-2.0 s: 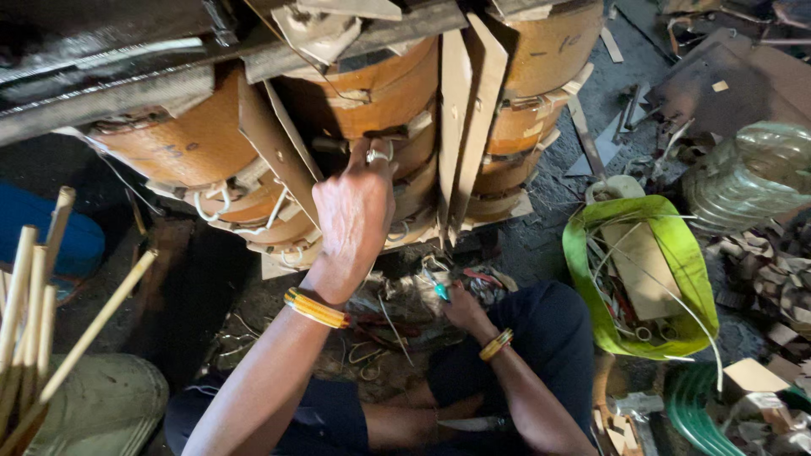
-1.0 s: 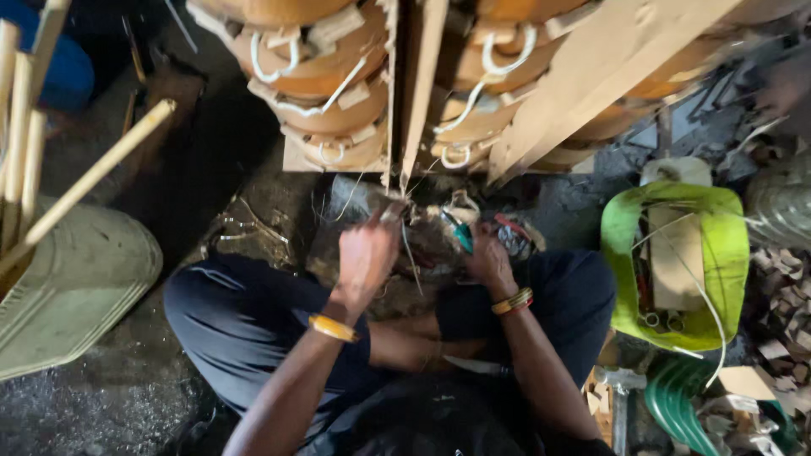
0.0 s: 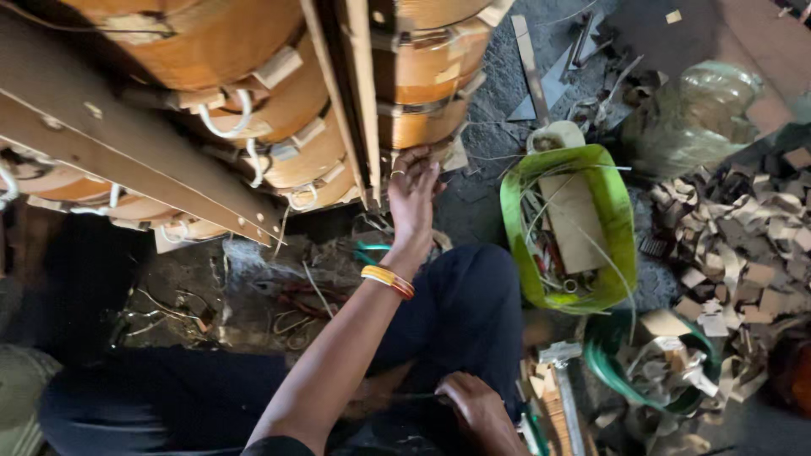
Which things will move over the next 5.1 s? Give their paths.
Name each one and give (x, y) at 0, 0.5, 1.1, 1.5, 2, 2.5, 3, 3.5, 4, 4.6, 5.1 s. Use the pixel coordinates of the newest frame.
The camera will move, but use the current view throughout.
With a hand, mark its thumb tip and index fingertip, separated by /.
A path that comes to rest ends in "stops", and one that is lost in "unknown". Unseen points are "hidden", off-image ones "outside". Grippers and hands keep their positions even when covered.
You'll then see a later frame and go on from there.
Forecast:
steel knife: (424, 398) (510, 286) (416, 153) (408, 158) (439, 180) (472, 202) (493, 211) (485, 192) (416, 142) (416, 194) (417, 235)
thin coil lead wire: hidden (411, 178) (407, 180) (404, 182) (400, 183) (401, 175) (410, 201) (403, 195) (410, 198) (404, 196) (408, 188)
left hand: (434, 165)/(430, 158) (413, 189)/(417, 186) (406, 198)/(400, 173) (405, 204)/(402, 182) (402, 219)/(409, 225) (398, 212)/(411, 208) (425, 274)/(421, 262) (443, 204)/(431, 180) (447, 214)/(439, 189) (435, 226)/(430, 202) (430, 240)/(441, 237)
right hand: (456, 403)/(442, 392) (515, 299)/(508, 296) (432, 140)/(420, 143) (437, 159)/(415, 149) (437, 195)/(426, 194) (493, 218)/(483, 202) (496, 208)/(492, 198) (483, 218)/(479, 199) (456, 142)/(437, 139) (457, 169)/(444, 166) (455, 224)/(439, 214)

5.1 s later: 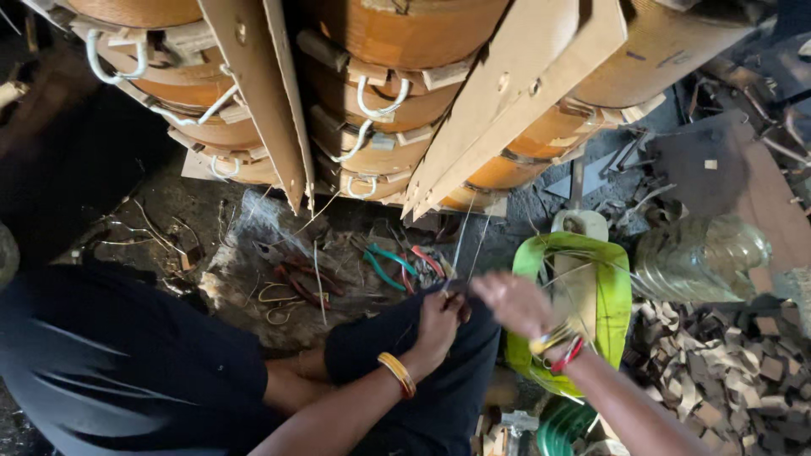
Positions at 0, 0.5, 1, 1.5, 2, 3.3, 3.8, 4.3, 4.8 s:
teal-handled cutting pliers: (384, 263) (384, 263) (384, 263) (384, 263) (384, 263) (430, 293) (445, 293) (446, 303) (423, 319)
steel knife: (464, 288) (480, 273) (456, 325) (433, 374) (413, 420) (420, 415) stops
white insulating sleeve: (319, 281) (319, 281) (319, 281) (319, 281) (319, 281) (319, 281) (319, 281) (319, 281) (342, 292)
thin coil lead wire: (479, 248) (476, 245) (471, 243) (474, 237) (466, 259) (463, 226) (465, 225) hidden hidden
left hand: (461, 293)/(473, 295) (456, 298)/(466, 305) (448, 301)/(457, 312) (439, 320)/(444, 332) (444, 281)/(471, 289) (422, 276)/(426, 269) (426, 277)/(425, 272) (389, 278)/(386, 282) (348, 275)/(339, 264)
right hand: (493, 290)/(481, 274) (508, 280)/(490, 266) (494, 285)/(483, 275) (476, 309)/(467, 301) (431, 439)/(426, 413) (420, 301)/(412, 289) (430, 305)/(427, 294) (440, 309)/(432, 315) (412, 317)/(407, 311)

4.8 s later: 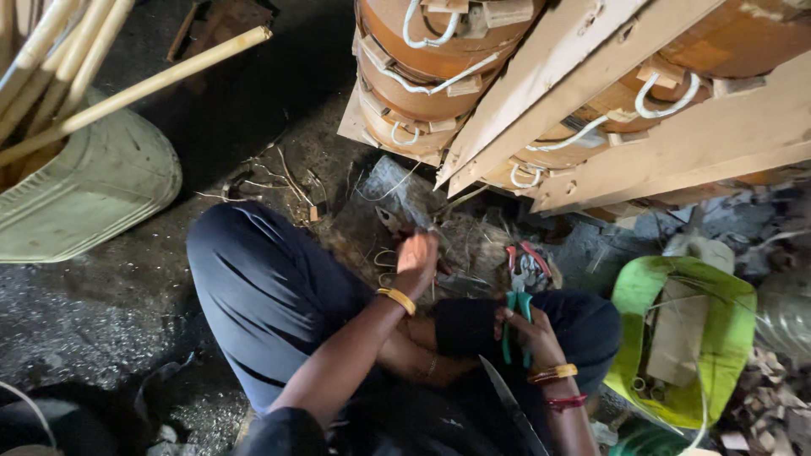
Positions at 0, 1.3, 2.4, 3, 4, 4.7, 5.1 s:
teal-handled cutting pliers: (517, 314) (457, 281) (545, 306) stops
white insulating sleeve: (431, 269) (423, 263) (525, 266) (598, 282) (603, 256) (600, 237) (587, 242)
thin coil lead wire: hidden hidden (619, 244) (630, 243) (616, 232) (624, 219) hidden
left hand: (439, 254)/(432, 241) (424, 274)/(444, 249) (531, 250)/(546, 239) (628, 262)/(623, 262) (601, 241)/(593, 245) (616, 237)/(609, 231) (590, 227)/(605, 242)
right hand: (507, 310)/(500, 303) (451, 294)/(449, 279) (664, 244)/(663, 241) (606, 298)/(608, 287) (612, 264)/(613, 265) (623, 247)/(612, 245) (590, 277)/(588, 270)

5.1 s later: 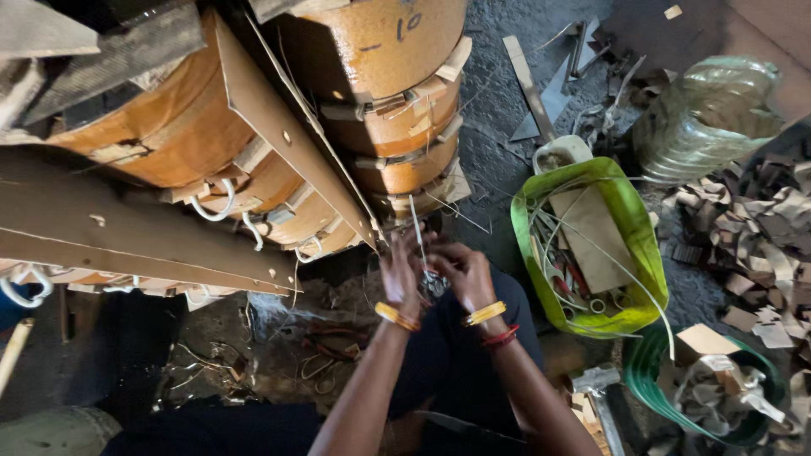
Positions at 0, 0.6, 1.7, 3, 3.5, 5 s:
white insulating sleeve: (417, 231) (416, 230) (418, 229) (418, 229) (411, 224) (408, 207)
white insulating sleeve: hidden hidden (473, 306) (439, 234) (430, 209) (430, 241)
thin coil lead wire: (459, 213) (458, 217) (450, 224) (433, 205) (428, 190) hidden
left hand: (390, 232)/(421, 225) (421, 218)/(426, 205) (455, 246)/(455, 234) (416, 246)/(425, 234) (426, 221)/(430, 223) (420, 207)/(409, 203)
right hand: (436, 260)/(433, 253) (476, 237)/(476, 226) (466, 288)/(464, 278) (436, 200)/(443, 200) (447, 216)/(448, 222) (419, 237)/(413, 233)

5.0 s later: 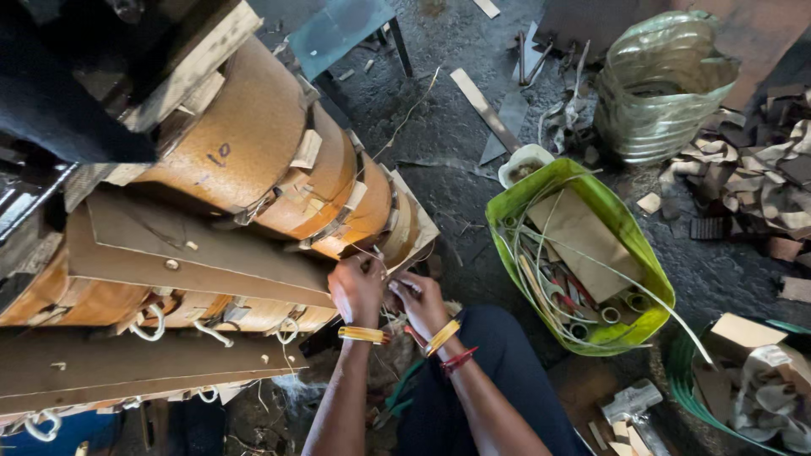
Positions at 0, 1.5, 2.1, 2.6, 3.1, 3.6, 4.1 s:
white insulating sleeve: (403, 284) (391, 272) (391, 274) (383, 274) stops
left hand: (379, 257)/(370, 255) (383, 272)/(379, 263) (371, 268)/(371, 264) (377, 261)/(379, 253) (372, 272)/(380, 258) stops
right hand: (391, 283)/(385, 280) (393, 271)/(389, 263) (393, 264)/(388, 264) (388, 266)/(384, 268) stops

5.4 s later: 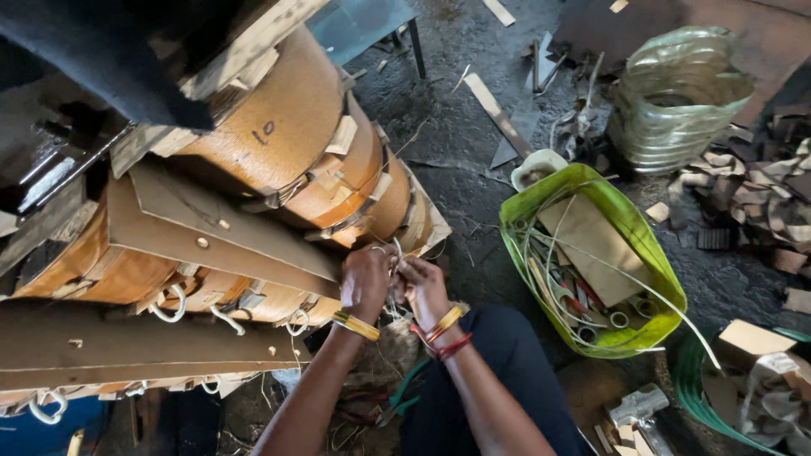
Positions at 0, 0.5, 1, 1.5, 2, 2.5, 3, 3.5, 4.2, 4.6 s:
white insulating sleeve: (394, 276) (404, 276) (401, 293) (404, 278) (413, 277) (411, 273) (417, 287) (412, 272) (406, 292) (406, 288)
right hand: (403, 263)/(395, 265) (402, 271)/(404, 259) (404, 262)/(396, 269) (404, 268)/(404, 259) (419, 272)/(418, 273) (407, 272)/(408, 265) (425, 263)/(427, 261) (404, 268)/(405, 265) (407, 273)/(409, 262) (410, 265)/(405, 264)

